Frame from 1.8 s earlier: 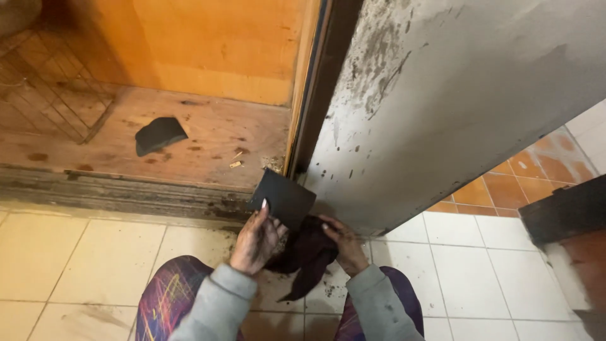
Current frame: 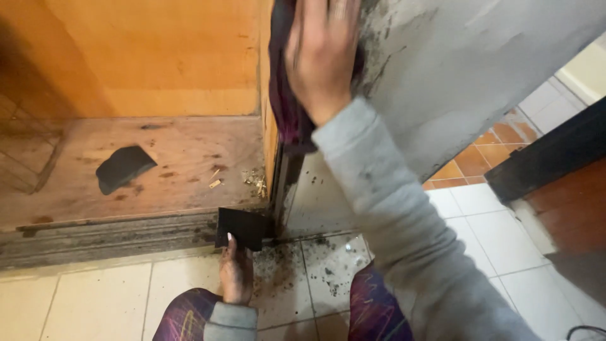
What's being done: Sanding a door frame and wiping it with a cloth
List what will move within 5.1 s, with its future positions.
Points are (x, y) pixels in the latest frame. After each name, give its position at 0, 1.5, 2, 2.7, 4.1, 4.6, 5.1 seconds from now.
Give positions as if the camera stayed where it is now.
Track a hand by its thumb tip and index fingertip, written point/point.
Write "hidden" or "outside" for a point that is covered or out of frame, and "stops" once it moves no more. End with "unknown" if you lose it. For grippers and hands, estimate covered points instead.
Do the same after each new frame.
dark rectangular sandpaper sheet: (241, 228) (238, 222) (244, 225) (253, 215) (325, 191) (312, 204) (311, 221)
dark maroon cloth: hidden (291, 184) (317, 96) (297, 251) (268, 232) (285, 244) (280, 247)
left hand: (228, 239)/(239, 237) (228, 230)/(237, 225) (232, 234)/(241, 224) (236, 216)/(241, 218) (260, 215)/(256, 217) (283, 214)/(283, 211) (293, 226)/(285, 226)

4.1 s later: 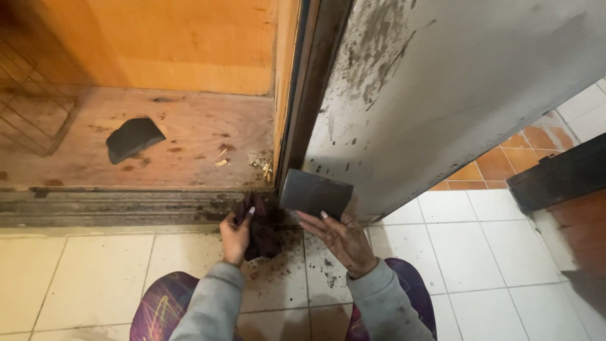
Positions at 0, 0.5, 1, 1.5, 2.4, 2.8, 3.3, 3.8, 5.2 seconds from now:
dark rectangular sandpaper sheet: (316, 195) (303, 206) (298, 228) (331, 114) (329, 89) (309, 157) (315, 139) (315, 141) (319, 152)
dark maroon cloth: (259, 230) (273, 246) (266, 250) (247, 243) (244, 232) (237, 233) (250, 237) (255, 239) (257, 235)
left hand: (251, 212)/(248, 213) (272, 215)/(274, 210) (281, 229)/(273, 229) (259, 218)/(251, 216) (213, 208)/(225, 204) (214, 207)/(217, 210) (229, 207)/(235, 210) (236, 210)/(239, 214) (242, 212)/(246, 213)
right hand: (324, 215)/(316, 201) (313, 220)/(310, 203) (289, 255)/(281, 219) (326, 163)/(323, 123) (314, 127)/(302, 103) (310, 163)/(292, 148) (310, 155)/(293, 132) (315, 151)/(297, 133) (317, 163)/(298, 148)

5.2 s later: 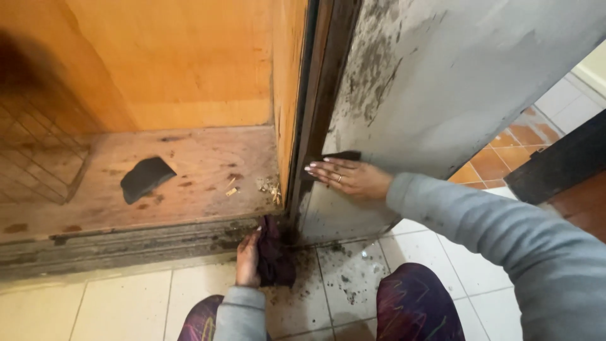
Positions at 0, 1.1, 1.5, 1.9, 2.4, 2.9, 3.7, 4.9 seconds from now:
dark rectangular sandpaper sheet: (331, 164) (329, 168) (325, 186) (326, 187) (333, 157) (333, 150) (332, 129) (344, 104)
left hand: (257, 231)/(261, 232) (255, 225)/(258, 228) (256, 227)/(259, 231) (256, 228)/(261, 233) (258, 226)/(258, 231) (258, 227)/(262, 232) (252, 224)/(258, 225) (247, 212)/(252, 222)
right hand: (330, 174)/(312, 161) (326, 188)/(317, 174) (325, 194)/(313, 183) (329, 198)/(312, 187) (333, 178)/(313, 164) (332, 163)/(315, 149) (339, 142)/(318, 127) (341, 141)/(318, 116)

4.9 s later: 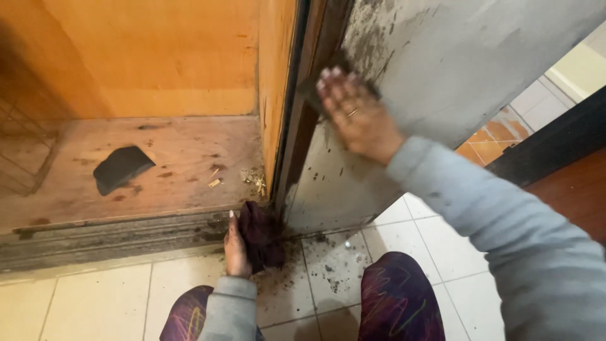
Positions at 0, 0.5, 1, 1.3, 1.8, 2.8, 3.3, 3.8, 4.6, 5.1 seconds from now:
dark rectangular sandpaper sheet: (339, 89) (326, 152) (331, 117) (329, 131) (325, 168) (323, 151) (312, 179) (318, 170) (312, 171) (317, 181)
dark maroon cloth: (260, 237) (259, 240) (255, 234) (252, 238) (250, 235) (244, 244) (244, 240) (251, 238) (255, 243) (259, 240)
left hand: (237, 200)/(242, 211) (226, 222)/(246, 218) (227, 203)/(235, 215) (231, 197)/(240, 212) (222, 207)/(230, 217) (212, 206)/(222, 222) (217, 208)/(228, 222) (225, 213)/(233, 223) (230, 206)/(239, 220) (233, 213)/(239, 223)
right hand: (336, 127)/(312, 102) (332, 166)/(305, 154) (324, 150)/(306, 128) (320, 159)/(305, 141) (320, 182)/(303, 168) (309, 171)/(298, 155) (316, 192)/(300, 179) (316, 186)/(302, 172) (311, 186)/(296, 171) (317, 194)/(303, 181)

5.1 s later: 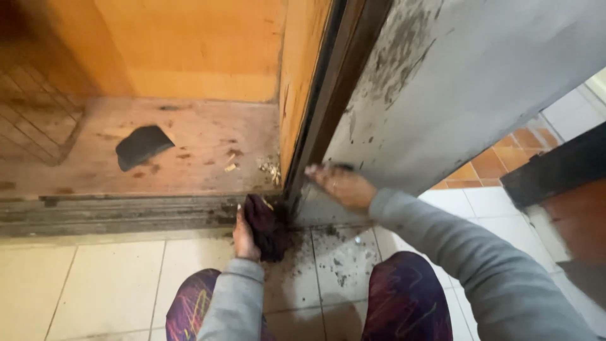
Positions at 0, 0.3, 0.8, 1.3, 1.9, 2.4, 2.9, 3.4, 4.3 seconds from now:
dark rectangular sandpaper sheet: (329, 174) (329, 170) (328, 174) (332, 167) (329, 167) (336, 146) (333, 158) (344, 123) (363, 81)
left hand: (243, 199)/(248, 210) (245, 196)/(250, 205) (242, 195)/(248, 208) (243, 191)/(248, 202) (244, 192)/(250, 203) (243, 190)/(248, 204) (243, 188)/(250, 198) stops
right hand: (328, 187)/(316, 173) (333, 182)/(315, 167) (326, 184)/(316, 172) (330, 181)/(315, 165) (325, 175)/(316, 158) (330, 164)/(318, 145) (339, 165)/(322, 150) (349, 141)/(334, 120) (366, 104)/(348, 76)

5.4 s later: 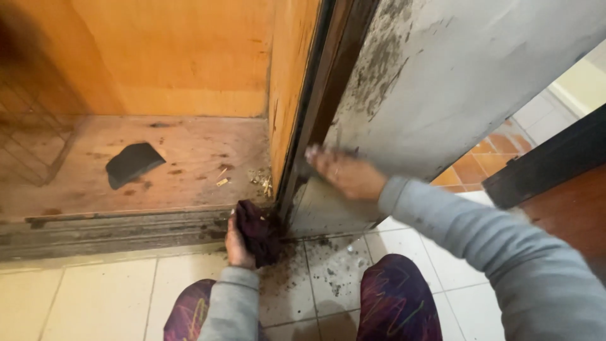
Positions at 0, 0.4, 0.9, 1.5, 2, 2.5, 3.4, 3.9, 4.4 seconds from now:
dark rectangular sandpaper sheet: (329, 162) (329, 173) (332, 126) (326, 167) (319, 188) (323, 182) (325, 166) (320, 169) (328, 163)
dark maroon cloth: (259, 233) (262, 229) (268, 227) stops
right hand: (329, 159)/(317, 138) (333, 180)/(314, 164) (330, 144)/(322, 121) (321, 179)/(309, 161) (317, 191)/(308, 177) (324, 192)/(311, 174) (325, 179)/(310, 164) (327, 183)/(306, 167) (336, 163)/(317, 148)

